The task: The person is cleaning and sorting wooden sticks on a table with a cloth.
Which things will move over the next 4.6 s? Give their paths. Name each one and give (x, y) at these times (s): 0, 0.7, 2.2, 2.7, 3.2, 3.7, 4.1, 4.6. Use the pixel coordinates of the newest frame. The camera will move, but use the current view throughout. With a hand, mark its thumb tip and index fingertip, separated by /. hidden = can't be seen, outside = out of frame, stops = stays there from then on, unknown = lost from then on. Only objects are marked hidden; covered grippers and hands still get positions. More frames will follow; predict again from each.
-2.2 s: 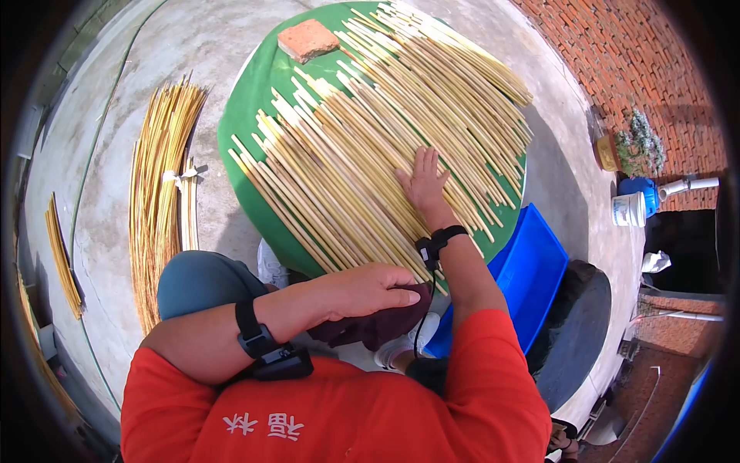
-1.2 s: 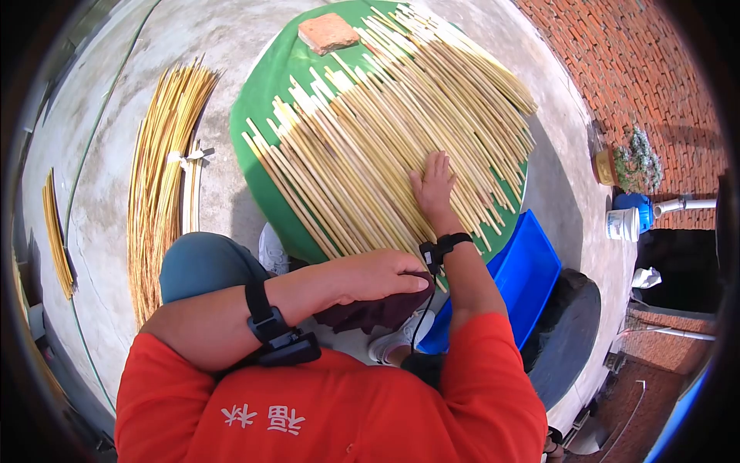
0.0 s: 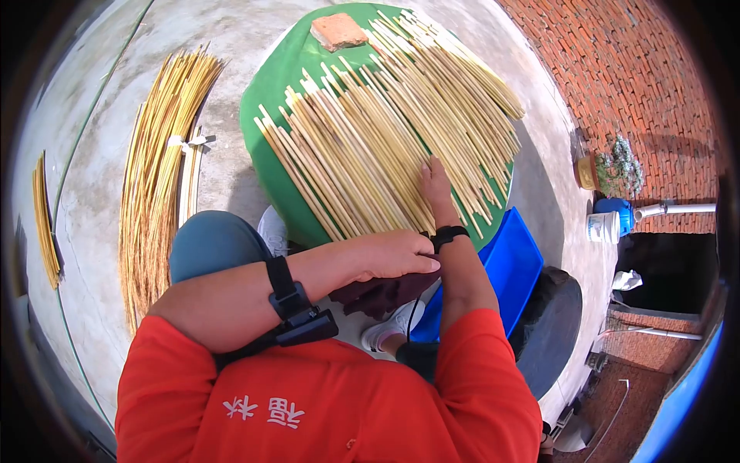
dark maroon cloth: (382, 292) (399, 292) (532, 310) (525, 299) (529, 296) (537, 301) (541, 291) (540, 293)
spread pile of wooden sticks: (387, 130) (406, 153) (415, 182) (409, 177) (408, 178) (404, 177) (409, 189) (409, 186)
left hand: (438, 264)/(432, 268) (452, 265)/(451, 267) (362, 219)/(372, 210) (355, 197)/(357, 193) (341, 225)/(348, 196) (350, 216)/(347, 181) (369, 238)/(377, 209) (372, 240)/(379, 213)
right hand: (420, 163)/(430, 152) (475, 243)/(465, 224) (583, 299)/(575, 292) (572, 280)/(562, 274) (573, 278)/(567, 275) (574, 286)/(565, 283) (570, 276)/(567, 273) (569, 277)/(565, 274)

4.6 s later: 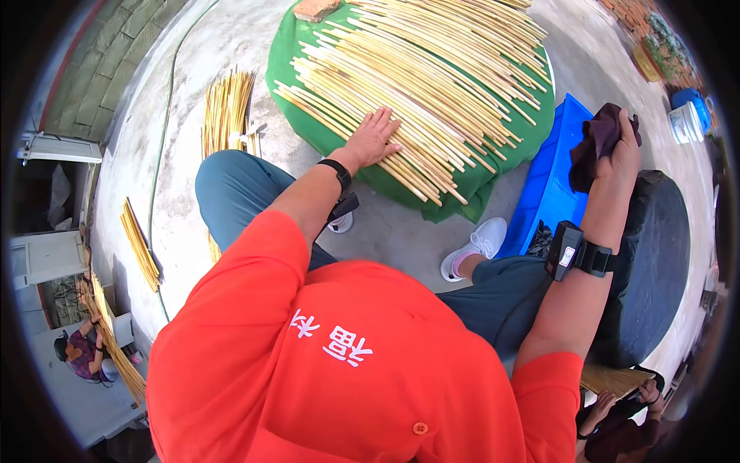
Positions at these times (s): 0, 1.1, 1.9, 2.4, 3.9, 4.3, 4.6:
dark maroon cloth: (595, 141) (592, 141) (583, 138) (573, 132) (571, 143) (563, 140) (568, 103)
pair of wooden sticks: hidden hidden hidden (393, 117) (396, 123) (380, 112) outside
spread pile of wooden sticks: (414, 83) (425, 82) (428, 54) (433, 41) (452, 44) stops
left hand: (399, 143)/(398, 117) (384, 172)/(392, 130) (439, 132)/(436, 98) (442, 133)/(443, 98) (378, 112)/(383, 108) (367, 108)/(373, 104) (389, 14)/(387, 18)
right hand: (618, 107)/(614, 107) (615, 104)/(612, 105) (605, 100)/(600, 102) (593, 96)/(588, 97) (610, 105)/(599, 104) (613, 102)/(598, 101) (611, 88)/(586, 70)

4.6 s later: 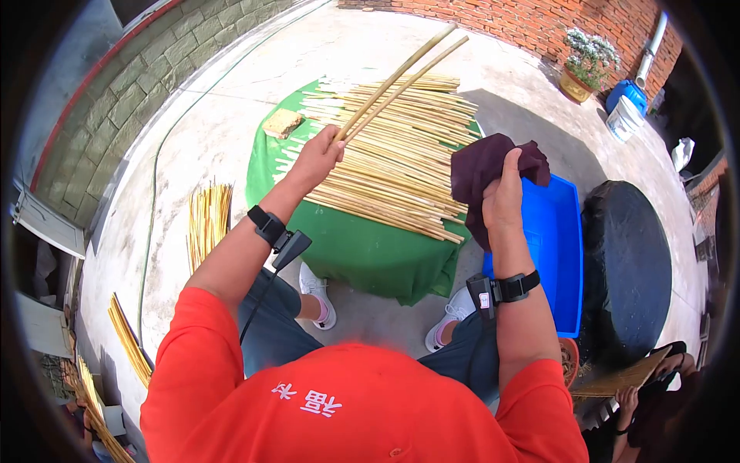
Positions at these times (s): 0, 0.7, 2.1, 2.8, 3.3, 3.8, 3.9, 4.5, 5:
dark maroon cloth: (483, 174) (515, 185) (410, 204) (410, 218) (502, 173) (508, 186) (527, 188) (515, 199) (504, 192)
pair of wooden sticks: (372, 104) (367, 134) (449, 178) (455, 237) (373, 112) (490, 213) (476, 212) (371, 235) (374, 229)
left hand: (342, 139)/(341, 142) (302, 177)/(289, 173) (429, 249)/(431, 246) (344, 255)/(327, 239) (286, 178)/(294, 193) (388, 245)/(377, 247) (360, 235)/(350, 230) (312, 232)/(311, 225) (314, 220)/(323, 210)
right hand: (513, 147)/(493, 141) (555, 152)/(548, 156) (408, 200)/(399, 206) (419, 230)/(426, 222) (486, 154)/(474, 146) (524, 151)/(528, 151) (545, 154)/(548, 154) (533, 154)/(535, 155) (517, 152)/(520, 153)

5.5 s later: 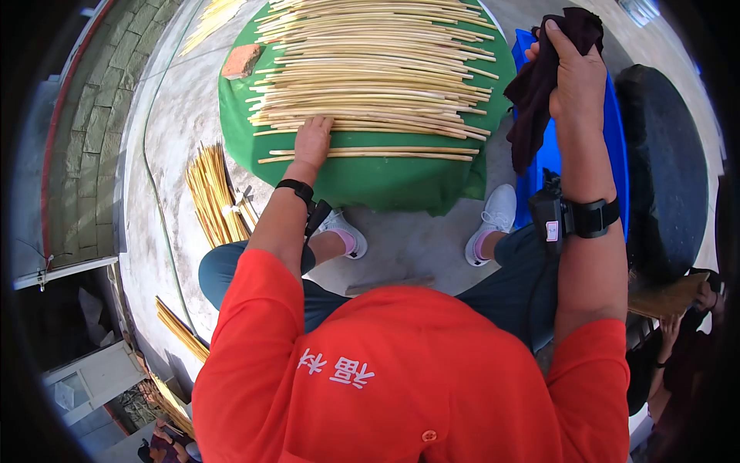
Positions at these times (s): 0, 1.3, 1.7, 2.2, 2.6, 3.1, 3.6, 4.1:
dark maroon cloth: (540, 81) (537, 72) (481, 80) (584, 69) (535, 65) (440, 117) (473, 94) (584, 48)
pair of wooden sticks: (370, 128) (349, 47) (484, 80) (448, 127) (374, 91) (438, 79) (442, 103) (311, 120)
left hand: (327, 129)/(332, 119) (315, 91)/(318, 96) (463, 112)/(461, 135) (389, 202)/(371, 207) (364, 141)/(379, 157) (425, 121)/(432, 117) (441, 154)/(436, 153) (332, 165)/(333, 165)
right hand: (549, 21)/(551, 22) (539, 20)/(531, 16) (469, 64)/(469, 48) (620, 43)/(610, 38) (591, 27)/(548, 9) (427, 117)/(418, 114) (471, 65)/(467, 58) (628, 35)/(603, 17)

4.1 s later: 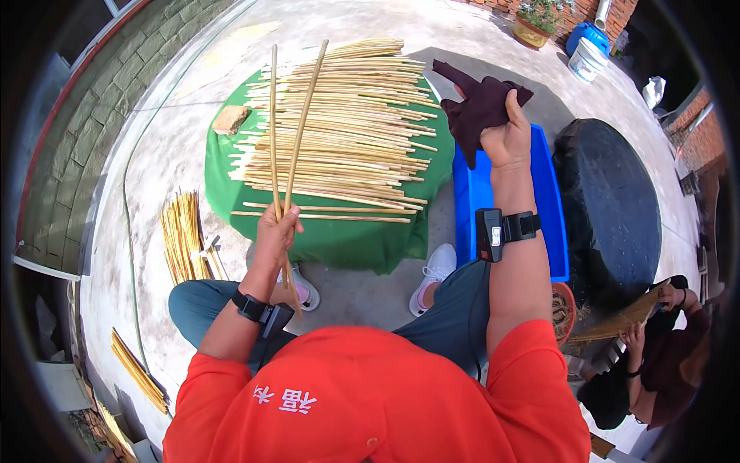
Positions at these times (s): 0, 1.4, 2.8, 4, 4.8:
dark maroon cloth: (480, 109) (378, 163) (368, 183) (386, 186) (470, 127)
pair of wooden sticks: (284, 171) (254, 133) (306, 141) (385, 157) (339, 165)
left hand: (295, 207)/(296, 209) (280, 114)/(270, 128) (330, 150)/(324, 150) (367, 180)/(374, 182) (326, 215)/(327, 220)
right hand: (514, 89)/(495, 81) (381, 169)/(366, 159) (376, 160)/(363, 154) (369, 173)/(367, 165) (504, 98)/(474, 86)

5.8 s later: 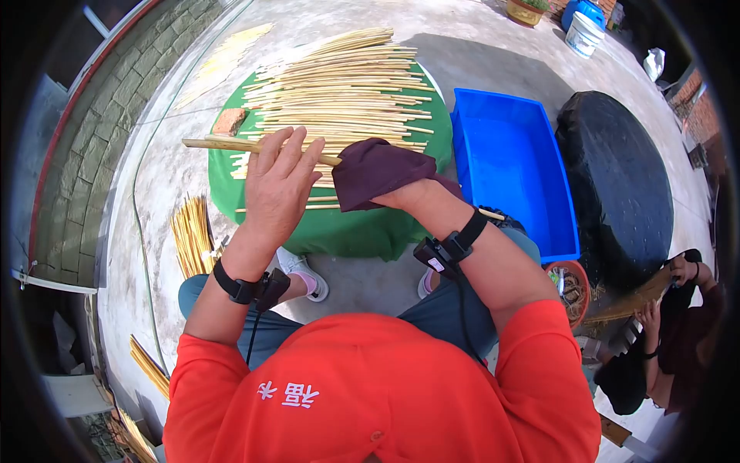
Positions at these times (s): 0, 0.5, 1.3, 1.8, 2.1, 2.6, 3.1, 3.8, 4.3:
dark maroon cloth: (379, 171) (387, 180) (465, 118) (466, 135) (459, 135) (442, 138) stops
pair of wooden sticks: (324, 203) (324, 203) (324, 203) (324, 203) (324, 203) (313, 197) (322, 201) (310, 200) (306, 200)
pair of wooden sticks: (333, 161) (350, 187) (260, 175) (317, 195) (318, 200) (317, 198) (327, 206) (313, 207) (309, 207)
left hand: (308, 169)/(320, 139) (308, 191)/(310, 161) (216, 209)/(204, 207) (280, 205)/(274, 198) (276, 203)/(274, 192) (273, 200)/(279, 189) (300, 206)/(301, 196) (288, 207)/(299, 188) (293, 212)/(301, 189)
right hand: (354, 176)/(351, 165) (355, 189)/(359, 175) (476, 81)/(471, 79) (494, 84)/(485, 84) (486, 83)/(476, 84) (468, 83)/(457, 86) (462, 78)/(453, 81) (457, 78)/(454, 78) (454, 80)/(449, 82)

